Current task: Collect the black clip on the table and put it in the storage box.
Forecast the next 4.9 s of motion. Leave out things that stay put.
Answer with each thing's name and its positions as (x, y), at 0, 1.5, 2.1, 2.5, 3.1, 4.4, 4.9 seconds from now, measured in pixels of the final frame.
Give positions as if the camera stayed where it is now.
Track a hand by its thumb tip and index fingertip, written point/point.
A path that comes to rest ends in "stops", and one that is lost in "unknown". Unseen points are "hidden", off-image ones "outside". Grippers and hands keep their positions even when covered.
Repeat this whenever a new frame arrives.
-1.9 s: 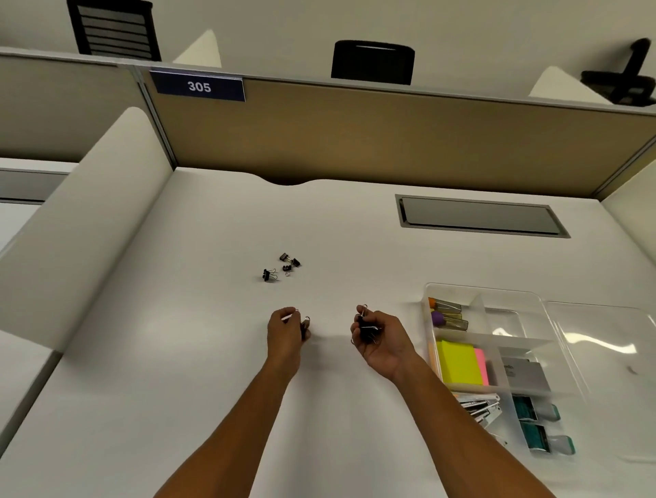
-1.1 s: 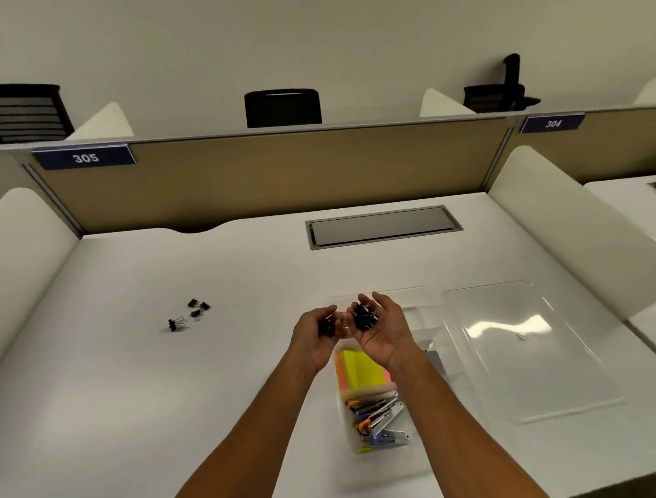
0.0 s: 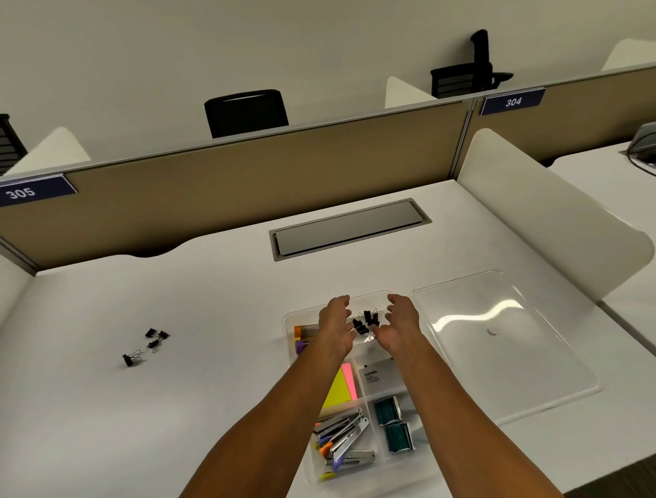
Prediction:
single black binder clip: (130, 359) (130, 359) (130, 359) (135, 356) (135, 364) (315, 321) (363, 330)
three small black binder clips: (156, 338) (156, 338) (156, 338) (153, 338) (168, 351) (351, 327) (383, 318)
left hand: (350, 300)/(351, 304) (137, 360)/(132, 346) (143, 370)/(115, 349) (138, 363)/(133, 348) (138, 365)/(139, 356) (323, 330)/(323, 318) (356, 321)/(360, 304)
right hand: (384, 298)/(384, 300) (174, 325)/(177, 327) (151, 353)/(162, 326) (152, 353)/(149, 328) (174, 356)/(167, 357) (356, 331)/(360, 322) (390, 318)/(385, 308)

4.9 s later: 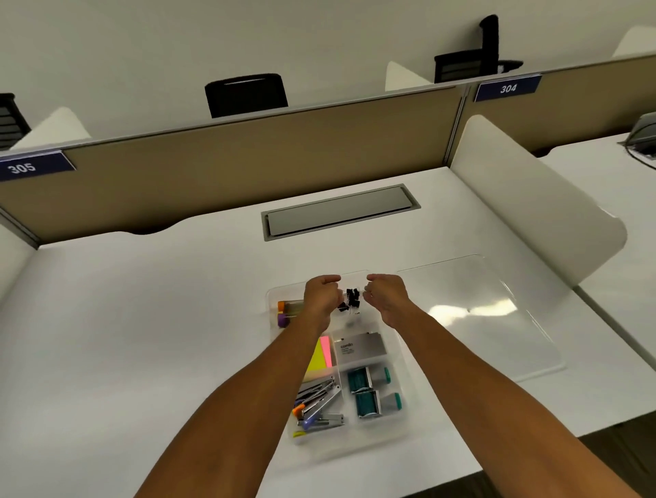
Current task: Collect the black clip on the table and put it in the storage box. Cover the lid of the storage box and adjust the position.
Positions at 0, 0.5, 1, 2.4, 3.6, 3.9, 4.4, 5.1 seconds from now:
clear plastic lid: (477, 318) (477, 318) (477, 318) (442, 317) (373, 305) (326, 328) (328, 339) (328, 338)
left hand: (335, 297)/(340, 281) (317, 309)/(321, 291) (349, 324)/(349, 307) (488, 371)/(472, 357) (352, 312)/(346, 304) (290, 349)/(290, 343) (277, 375)/(271, 359) (279, 428)/(273, 417)
right hand: (368, 295)/(365, 286) (373, 291)/(360, 283) (393, 300)/(386, 282) (525, 346)/(545, 326) (400, 416)/(388, 344) (388, 370)/(398, 321) (384, 375)/(393, 341) (412, 402)/(414, 389)

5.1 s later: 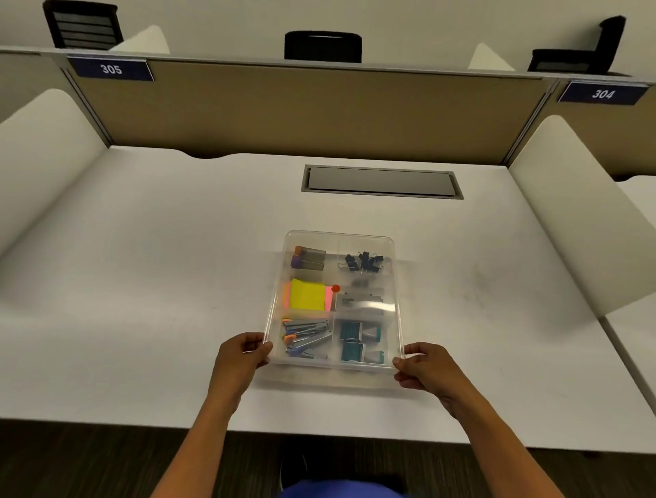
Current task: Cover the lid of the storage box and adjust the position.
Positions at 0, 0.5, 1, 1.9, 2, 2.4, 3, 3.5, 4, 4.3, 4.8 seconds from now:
left hand: (268, 345)/(266, 335) (272, 347)/(267, 340) (274, 315)/(273, 310) (280, 277)/(281, 280) (281, 277)/(282, 281) (284, 281)/(280, 278) (291, 229)/(296, 243) (291, 233)/(298, 243) (287, 230)/(284, 235) (286, 269)/(282, 265) (285, 311)/(276, 294)
right hand: (393, 363)/(399, 354) (394, 360)/(399, 348) (396, 329)/(399, 329) (390, 304)/(401, 309) (390, 306)/(401, 310) (388, 306)/(400, 307) (391, 238)/(387, 251) (389, 246)/(385, 254) (394, 243)/(389, 256) (392, 281)/(391, 287) (394, 308)/(394, 314)

